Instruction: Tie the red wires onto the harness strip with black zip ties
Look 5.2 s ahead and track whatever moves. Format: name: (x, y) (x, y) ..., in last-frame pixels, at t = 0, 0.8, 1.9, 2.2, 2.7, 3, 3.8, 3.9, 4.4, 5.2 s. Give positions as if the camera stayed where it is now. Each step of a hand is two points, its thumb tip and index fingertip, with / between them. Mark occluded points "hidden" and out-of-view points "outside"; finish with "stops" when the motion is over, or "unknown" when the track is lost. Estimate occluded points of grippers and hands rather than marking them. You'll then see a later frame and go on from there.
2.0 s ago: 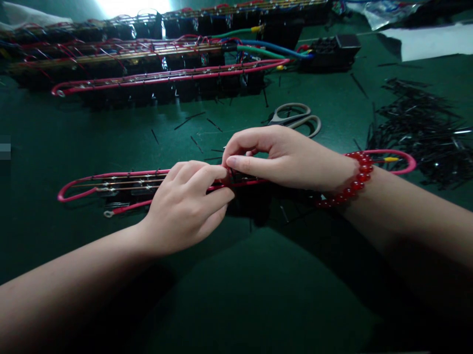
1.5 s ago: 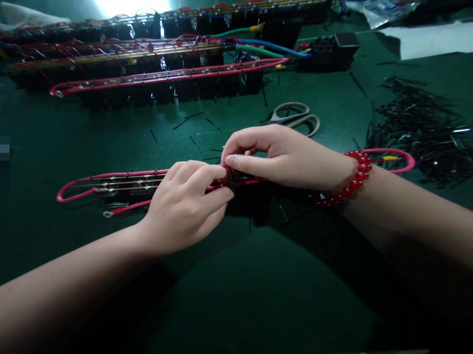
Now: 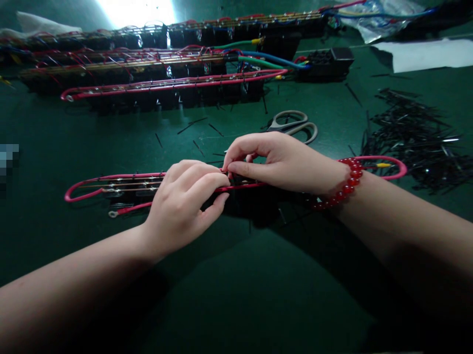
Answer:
black zip tie: (230, 180) (231, 179) (232, 183) (232, 183) (232, 182) (231, 186) (231, 190) stops
left hand: (222, 191)/(228, 187) (225, 199)/(234, 198) (228, 190)/(226, 192) (228, 191)/(225, 192) stops
right hand: (229, 169)/(226, 173) (232, 171)/(226, 176) (233, 180)/(229, 182) (232, 182)/(228, 183) (233, 182)/(228, 182) (233, 185)/(230, 184) (233, 188)/(231, 190) stops

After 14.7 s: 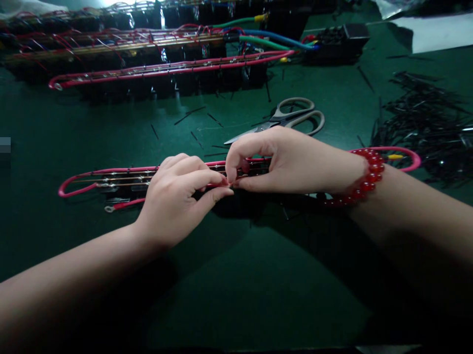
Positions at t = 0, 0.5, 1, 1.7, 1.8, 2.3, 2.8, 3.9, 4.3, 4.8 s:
black zip tie: (231, 185) (219, 176) (218, 173) (220, 174) (220, 174) (219, 172) (222, 173) (221, 174) (221, 174) hidden
left hand: (228, 186)/(223, 185) (219, 175)/(215, 180) (213, 173)/(211, 178) (215, 177)/(216, 174) (214, 178)/(215, 174) (216, 178)/(216, 175) (218, 176)/(215, 172) (223, 180)/(221, 176) (223, 180)/(220, 179) (219, 181)/(217, 182)
right hand: (234, 183)/(232, 184) (231, 175)/(217, 170) (229, 176)/(218, 170) (225, 176)/(224, 168) (224, 177)/(224, 171) (231, 178)/(223, 179) (236, 174)/(223, 172) (237, 175)/(241, 198) (231, 177)/(224, 179) (227, 186)/(226, 195)

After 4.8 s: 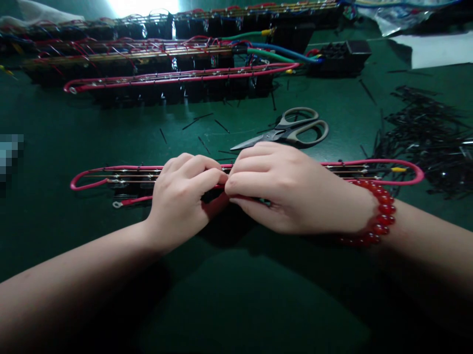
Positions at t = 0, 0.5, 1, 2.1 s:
left hand: (226, 187)/(223, 187) (223, 188)/(222, 188) (228, 190)/(229, 184) (244, 219)/(244, 213)
right hand: (235, 191)/(233, 200) (233, 205)/(233, 219) (239, 202)/(239, 211) (232, 169)/(236, 180)

